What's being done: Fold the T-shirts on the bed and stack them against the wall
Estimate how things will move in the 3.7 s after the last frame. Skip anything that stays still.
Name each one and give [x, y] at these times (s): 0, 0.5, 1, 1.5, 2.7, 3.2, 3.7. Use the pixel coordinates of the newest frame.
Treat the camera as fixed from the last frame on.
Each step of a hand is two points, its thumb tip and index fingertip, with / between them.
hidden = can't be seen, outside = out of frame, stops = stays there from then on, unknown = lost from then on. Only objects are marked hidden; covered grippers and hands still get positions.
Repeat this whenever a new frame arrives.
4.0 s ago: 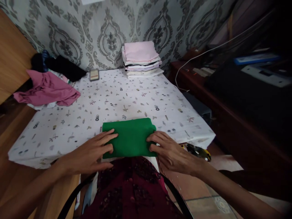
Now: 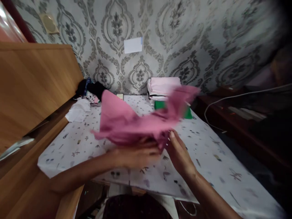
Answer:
pink smiley-print T-shirt: [139, 123] [170, 159] [152, 139] [141, 142] [143, 135] [150, 114] [152, 104]
left hand: [154, 155]/[155, 152] [143, 161]/[152, 157] [110, 106]/[104, 116] [117, 126]/[112, 127] [108, 128]/[101, 130] [110, 85]/[104, 85] [101, 84]/[94, 88]

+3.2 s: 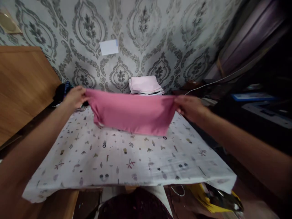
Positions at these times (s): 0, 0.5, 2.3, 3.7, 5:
pink smiley-print T-shirt: [131, 113] [129, 103] [127, 131] [123, 137] [130, 136]
left hand: [88, 89]/[81, 90] [75, 89]/[69, 93] [87, 118]/[86, 119] [84, 159]/[80, 164] [113, 98]/[114, 100]
right hand: [172, 97]/[178, 103] [186, 114]/[184, 114] [171, 171]/[169, 177] [164, 178]/[161, 176] [145, 107]/[144, 103]

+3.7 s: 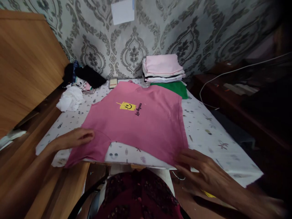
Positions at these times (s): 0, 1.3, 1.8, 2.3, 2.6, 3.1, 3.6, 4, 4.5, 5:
pink smiley-print T-shirt: [135, 120] [139, 122] [139, 119] [140, 117] [140, 116] [138, 119] [138, 116] [134, 119] [137, 118] [138, 119]
left hand: [95, 138]/[91, 142] [123, 81]/[124, 83] [129, 76]/[128, 76] [125, 58]/[123, 58] [137, 78]/[137, 78] [120, 89]/[123, 88] [115, 87]/[110, 86] [110, 84]/[107, 85] [128, 93]/[129, 89] [150, 91]/[153, 85]
right hand: [177, 164]/[172, 161] [159, 92]/[158, 87] [161, 91]/[161, 91] [165, 91]/[164, 90] [154, 89]/[154, 79] [143, 97]/[141, 96] [144, 86]/[145, 87] [131, 72]/[129, 68] [138, 98]/[134, 95] [172, 95]/[173, 93]

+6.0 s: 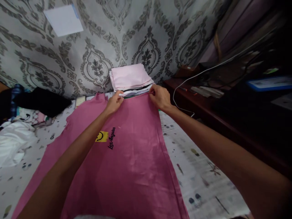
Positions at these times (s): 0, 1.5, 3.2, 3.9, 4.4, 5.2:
pink smiley-print T-shirt: [114, 149] [113, 155] [117, 150] [109, 162] [104, 170] [106, 168]
left hand: [123, 99]/[125, 95] [70, 120]/[68, 120] [91, 94]/[89, 92] [74, 143]/[74, 135] [44, 154]/[38, 156] [53, 160]/[53, 164]
right hand: [154, 95]/[149, 94] [133, 130]/[130, 122] [146, 106]/[145, 98] [151, 128]/[147, 128] [151, 131]/[147, 131] [156, 134]/[149, 131]

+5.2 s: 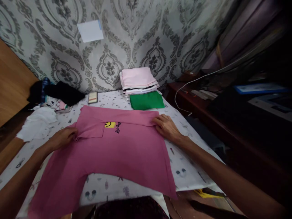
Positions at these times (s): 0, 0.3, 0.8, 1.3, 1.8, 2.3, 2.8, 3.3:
left hand: [74, 136]/[74, 139] [76, 136]/[75, 139] [118, 117]/[119, 115] [150, 123]/[153, 124] [139, 123]/[138, 117] [87, 135]/[85, 129] [71, 142]/[76, 140] [74, 128]/[74, 127]
right hand: [157, 124]/[151, 122] [158, 115]/[151, 111] [159, 114]/[155, 112] [159, 114]/[156, 112] [164, 113]/[156, 110] [134, 129]/[132, 128] [103, 133]/[102, 134] [104, 137]/[102, 138]

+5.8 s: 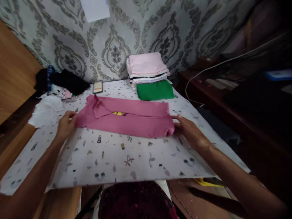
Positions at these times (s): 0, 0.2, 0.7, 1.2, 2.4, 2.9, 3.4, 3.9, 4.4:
left hand: [78, 116]/[76, 115] [75, 121]/[73, 120] [75, 119]/[75, 119] [75, 118]/[74, 120] [167, 120]/[163, 119] [167, 113]/[163, 112] [165, 120]/[165, 121] [165, 120]/[166, 121] [156, 116]/[157, 118]
right hand: [177, 114]/[169, 120] [170, 126]/[169, 118] [176, 131]/[174, 122] [177, 127]/[170, 122] [172, 140]/[172, 127] [176, 138]/[177, 143] [179, 144]/[177, 146] [174, 138]/[175, 141] [177, 134]/[174, 134]

